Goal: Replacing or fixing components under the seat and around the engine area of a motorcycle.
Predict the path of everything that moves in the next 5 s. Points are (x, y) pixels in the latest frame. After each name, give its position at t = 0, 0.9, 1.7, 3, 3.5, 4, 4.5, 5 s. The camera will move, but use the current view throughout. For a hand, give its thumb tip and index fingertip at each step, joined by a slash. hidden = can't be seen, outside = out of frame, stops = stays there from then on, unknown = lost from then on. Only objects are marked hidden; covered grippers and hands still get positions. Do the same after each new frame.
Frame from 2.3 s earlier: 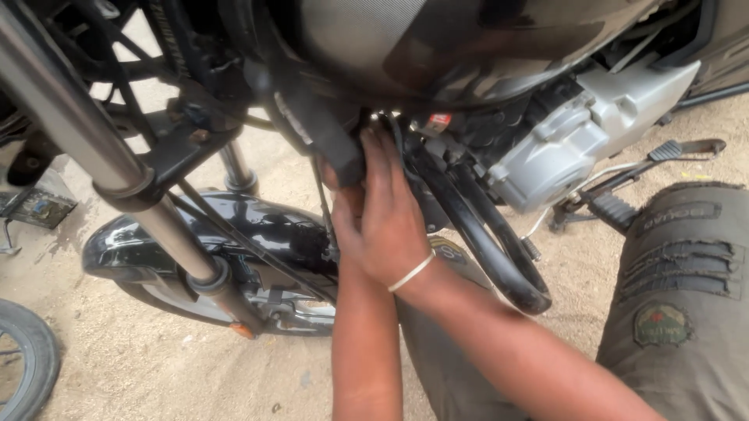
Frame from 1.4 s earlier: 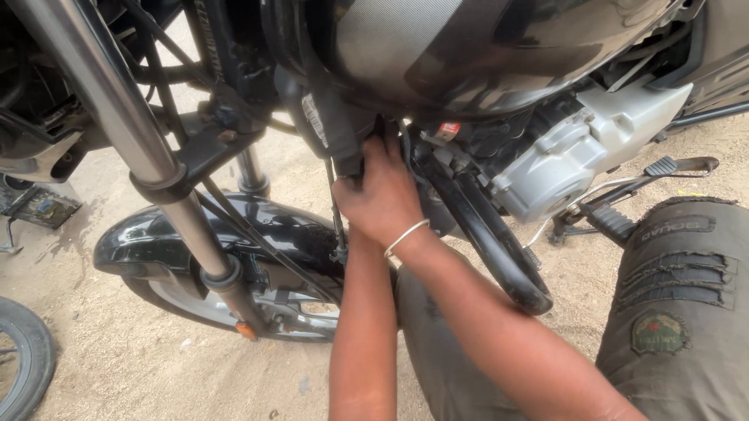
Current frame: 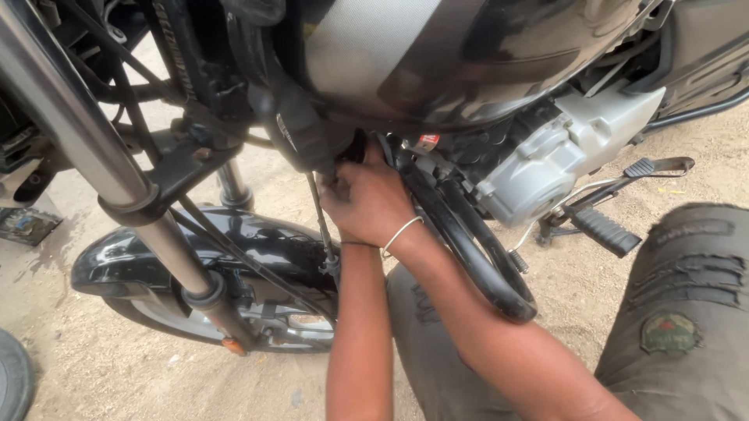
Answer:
black front tie straps of tank cover: hidden (332, 165) (353, 164) (381, 182) (391, 204) (387, 212) (369, 202) (368, 163)
left hand: (321, 157)/(344, 123) (335, 153)/(342, 134) (352, 170)/(351, 148) (411, 181)/(387, 166) (380, 199)/(398, 210) (359, 206)/(384, 204) (351, 208)/(365, 193) (365, 158)/(376, 157)
right hand: (322, 191)/(334, 181) (331, 241)/(336, 218) (470, 287)/(474, 247) (498, 303)/(491, 276) (496, 287)/(491, 260) (389, 198)/(389, 185) (382, 197)/(379, 194) (406, 210)/(399, 206)

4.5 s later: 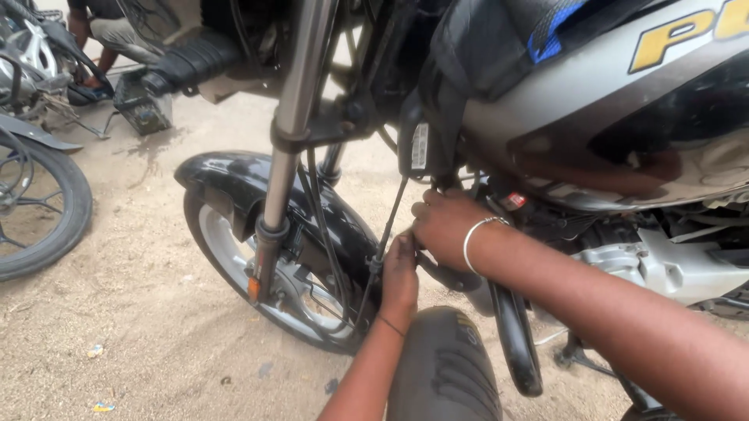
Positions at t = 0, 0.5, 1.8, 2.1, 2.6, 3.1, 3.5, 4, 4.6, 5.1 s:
black front tie straps of tank cover: (421, 240) (438, 207) (416, 221) (420, 223) (422, 227) (430, 221) (433, 202) (424, 224) stops
left hand: (403, 236)/(422, 230) (438, 201)/(448, 204) (403, 213)/(418, 203) (446, 226)/(437, 211) (444, 217)/(436, 208) (429, 218)/(445, 203) (428, 229)/(444, 204) (410, 218)/(426, 208) (416, 202)/(421, 192) (423, 193)/(437, 192)
right hand: (434, 242)/(433, 238) (449, 264)/(445, 257) (417, 223)/(402, 211) (429, 216)/(423, 206) (430, 216)/(435, 213) (448, 251)/(418, 219) (433, 230)/(423, 199) (423, 258)/(437, 242) (400, 252)/(410, 255) (403, 258)/(416, 269)

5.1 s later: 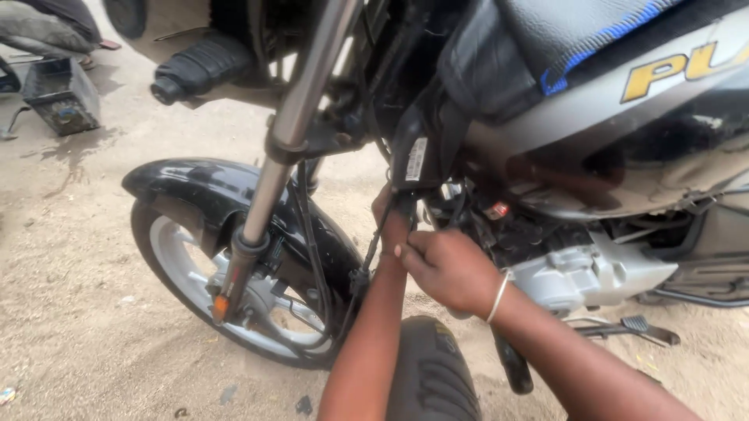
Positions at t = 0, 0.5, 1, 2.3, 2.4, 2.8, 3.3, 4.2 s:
black front tie straps of tank cover: (406, 210) (410, 201) (407, 197) (396, 218) (397, 220) (399, 229) (408, 247) (409, 230)
left hand: (398, 183)/(411, 182) (409, 179)/(419, 172) (408, 182)/(416, 176) (385, 222)/(397, 214) (383, 215)/(407, 222) (396, 231)/(404, 221) (420, 244)/(395, 217) (403, 227)/(417, 227)
right hand: (400, 251)/(413, 263) (394, 253)/(402, 253) (384, 244)/(391, 239) (448, 292)/(432, 277) (450, 295)/(434, 279) (409, 236)/(407, 226) (410, 224)/(408, 213) (433, 244)/(433, 229)

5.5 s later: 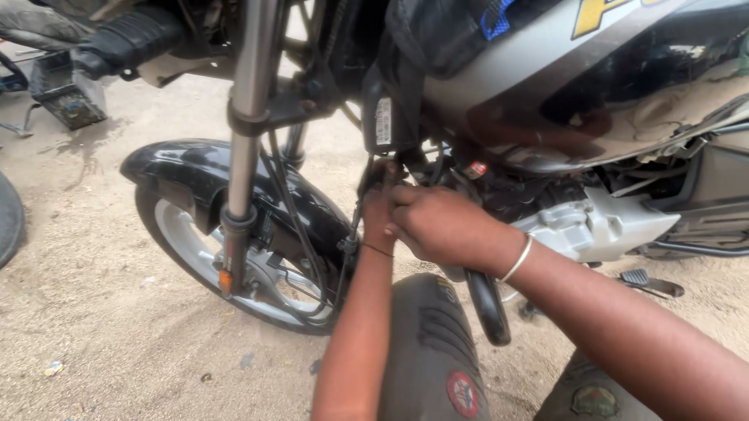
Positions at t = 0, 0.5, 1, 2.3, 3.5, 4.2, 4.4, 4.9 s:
black front tie straps of tank cover: (389, 173) (395, 175) (401, 170) (392, 208) (376, 199) (365, 204) (365, 192) (359, 204)
left hand: (391, 176)/(393, 168) (392, 178)/(395, 171) (388, 166)/(386, 156) (359, 264)/(366, 248) (381, 217)/(359, 191) (361, 310)/(354, 290) (385, 203)/(359, 187) (374, 205)/(365, 190)
right hand: (391, 233)/(407, 227) (391, 220)/(402, 219) (412, 195)/(420, 207) (412, 312)/(415, 302) (445, 404)/(447, 391) (457, 411)/(464, 357) (470, 401)/(486, 338) (375, 240)/(365, 226)

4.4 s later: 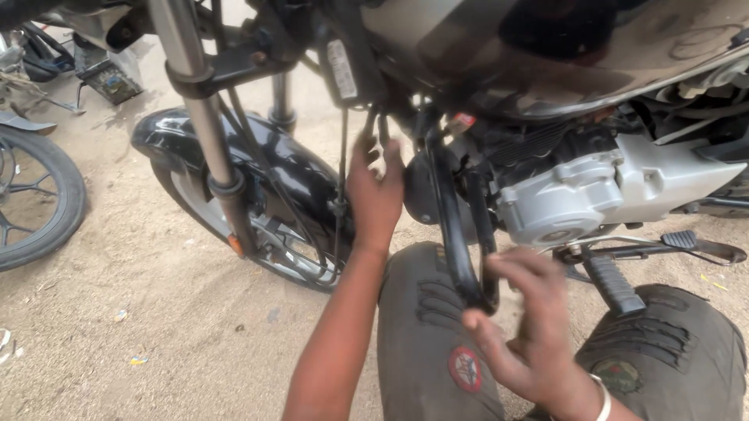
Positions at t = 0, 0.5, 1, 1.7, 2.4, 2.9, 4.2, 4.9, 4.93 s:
black front tie straps of tank cover: (377, 134) (371, 146) (369, 144) (364, 163) (360, 151) (357, 173) (367, 165) (377, 154) (377, 153)
left hand: (394, 142)/(370, 129) (386, 147)/(378, 133) (369, 143)/(365, 131) (341, 155)/(366, 158) (395, 173)/(380, 152) (376, 163)/(367, 154) (379, 162)/(378, 153) (367, 169)/(384, 171) (366, 169)/(382, 172)
right hand: (465, 320)/(484, 262) (380, 174)/(371, 160) (376, 159)/(371, 149) (368, 156)/(364, 142) (360, 180)/(337, 165) (350, 163)/(335, 150) (368, 156)/(368, 145) (365, 181)/(380, 164) (365, 179)/(379, 165)

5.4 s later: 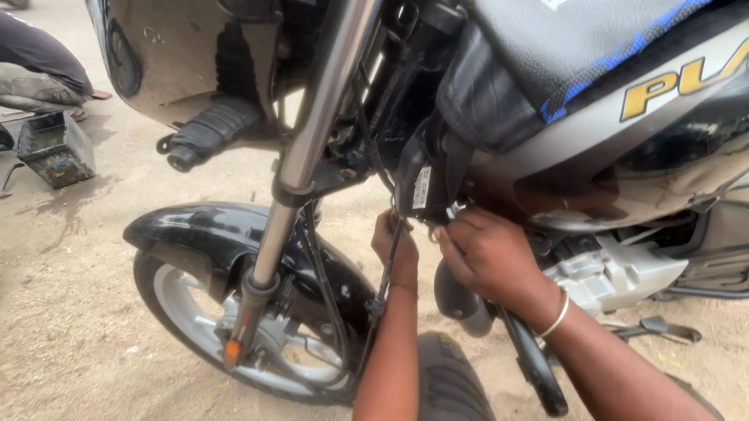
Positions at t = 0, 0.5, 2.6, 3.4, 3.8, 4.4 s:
blue and black tank cover: (544, 58) (544, 58) (544, 58) (426, 4) outside outside
left hand: (396, 208)/(405, 209) (408, 235)/(413, 232) outside outside outside outside
right hand: (437, 234)/(454, 244) (461, 286)/(469, 278) unknown

